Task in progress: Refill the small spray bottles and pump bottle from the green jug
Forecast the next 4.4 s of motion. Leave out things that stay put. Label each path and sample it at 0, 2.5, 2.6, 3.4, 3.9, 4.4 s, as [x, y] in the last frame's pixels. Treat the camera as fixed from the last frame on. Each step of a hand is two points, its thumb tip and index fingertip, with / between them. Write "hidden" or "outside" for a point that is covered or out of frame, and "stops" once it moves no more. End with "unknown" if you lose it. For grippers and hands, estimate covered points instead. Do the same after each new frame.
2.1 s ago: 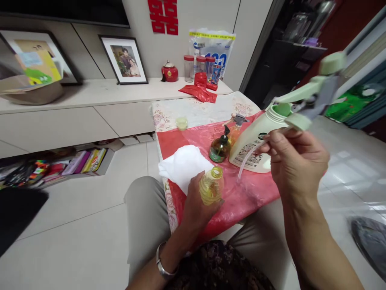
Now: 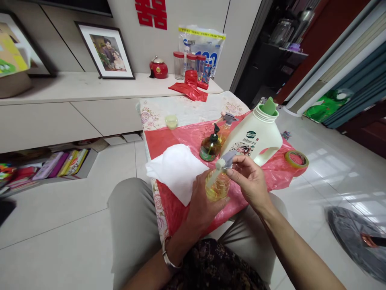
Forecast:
yellow translucent spray bottle: [217, 185] hidden [219, 182] [223, 181] [227, 180] [231, 183]
gray and pale green spray head: [224, 164] [223, 149] [224, 150] [235, 149] [245, 148] [257, 148]
right hand: [225, 172]/[229, 162] [228, 167]/[233, 130] [233, 166]/[239, 126] [230, 166]/[237, 127] [237, 166]/[242, 135] [258, 165]/[256, 139]

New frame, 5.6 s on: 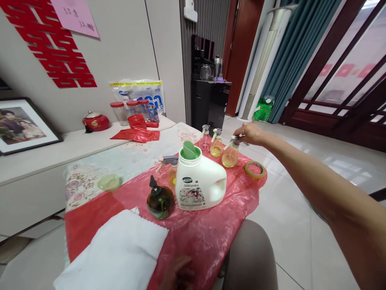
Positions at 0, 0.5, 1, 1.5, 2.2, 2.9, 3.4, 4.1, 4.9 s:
yellow translucent spray bottle: [173, 178] [173, 178] [173, 178] [173, 178] [173, 178] [103, 180] outside [165, 264] [169, 261]
gray and pink spray head: [169, 161] [169, 161] [169, 161] [169, 161] [169, 161] [80, 151] [127, 287] [164, 236] [155, 244]
right hand: [236, 143]/[235, 141] [230, 139]/[231, 141] [237, 137]/[230, 132] [234, 213]/[231, 204] [238, 252]/[233, 235] [216, 277]/[209, 264] outside/[145, 259] [153, 285]/[161, 256] [153, 265]/[172, 208]

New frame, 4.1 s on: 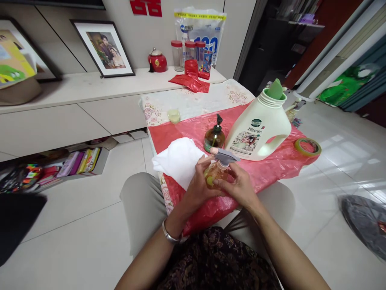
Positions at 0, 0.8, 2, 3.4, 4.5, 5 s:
yellow translucent spray bottle: [216, 175] [215, 176] [215, 178] [218, 179] [220, 178] [220, 196]
gray and pink spray head: [224, 156] [221, 157] [221, 165] [229, 165] [289, 129] [231, 160]
left hand: [228, 192]/[208, 157] [223, 187]/[212, 162] [222, 188]/[216, 167] [224, 189]/[214, 165] [227, 191]/[213, 165] [229, 211]/[216, 177]
right hand: [214, 178]/[217, 168] [217, 167]/[232, 142] [212, 167]/[229, 141] [222, 172]/[214, 138] [271, 136]/[270, 120] [216, 154]/[219, 152]

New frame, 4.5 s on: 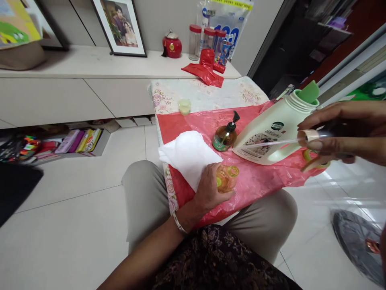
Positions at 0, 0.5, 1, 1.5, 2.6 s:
yellow translucent spray bottle: [226, 178] [226, 196] [222, 196] [212, 172] [213, 171]
gray and pink spray head: [323, 139] [242, 162] [224, 167] [227, 169] [227, 169]
pale green detergent jug: [276, 130] [276, 130] [276, 130] [275, 133] [301, 168]
left hand: [233, 192]/[222, 164] [234, 214]/[227, 177] [232, 216]/[221, 174] [220, 180]/[207, 158] [222, 180]/[207, 157]
right hand: [301, 143]/[298, 126] [229, 153]/[229, 152] [235, 159]/[233, 155] [293, 145]/[296, 132] [331, 168]/[321, 156]

